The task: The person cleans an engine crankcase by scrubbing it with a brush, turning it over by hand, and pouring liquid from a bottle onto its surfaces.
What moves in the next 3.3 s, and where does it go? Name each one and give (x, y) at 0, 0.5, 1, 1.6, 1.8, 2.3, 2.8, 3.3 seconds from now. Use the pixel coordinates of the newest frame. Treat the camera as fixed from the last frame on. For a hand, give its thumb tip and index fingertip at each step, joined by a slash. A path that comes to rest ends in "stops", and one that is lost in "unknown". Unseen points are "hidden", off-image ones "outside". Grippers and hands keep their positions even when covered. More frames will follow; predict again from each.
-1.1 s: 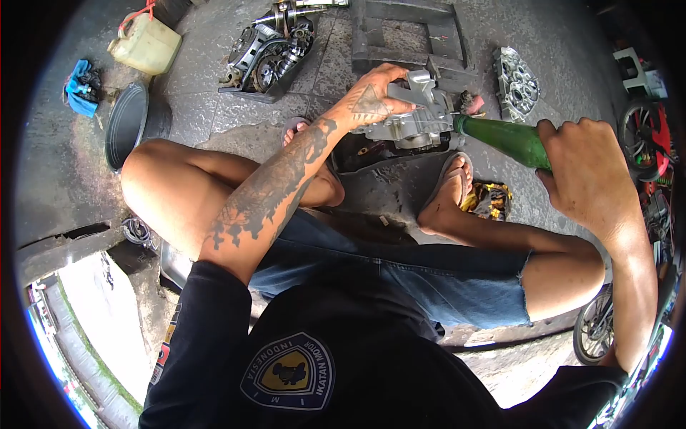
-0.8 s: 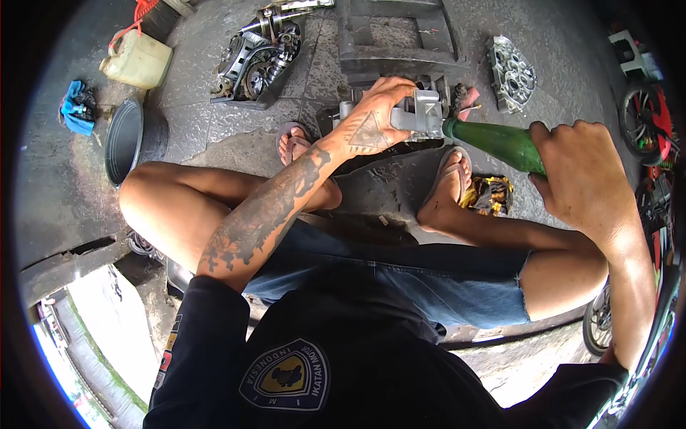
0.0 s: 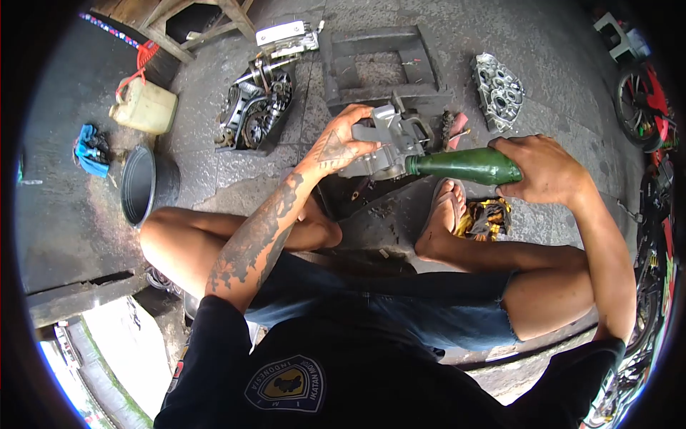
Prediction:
silver engine crankcase half: (388, 142) (405, 136) (412, 130) (406, 128) (405, 125) (393, 77) (391, 65) (387, 67)
green plastic bottle: (472, 166) (530, 154) (532, 184) (548, 181) (548, 181) (548, 181) (548, 181) hidden
left hand: (378, 147)/(378, 115) (386, 152)/(390, 115) (390, 146)/(391, 108) (382, 146)/(385, 105) (373, 132)/(373, 91) (327, 57)/(336, 57) (324, 42)/(335, 53) (324, 54)/(328, 64)
right hand: (510, 190)/(503, 157) (512, 181)/(529, 160) (508, 192)/(529, 192) (521, 225)/(536, 234) (474, 193)/(483, 178) (449, 57)/(449, 63) (434, 40)/(445, 52) (428, 38)/(443, 48)

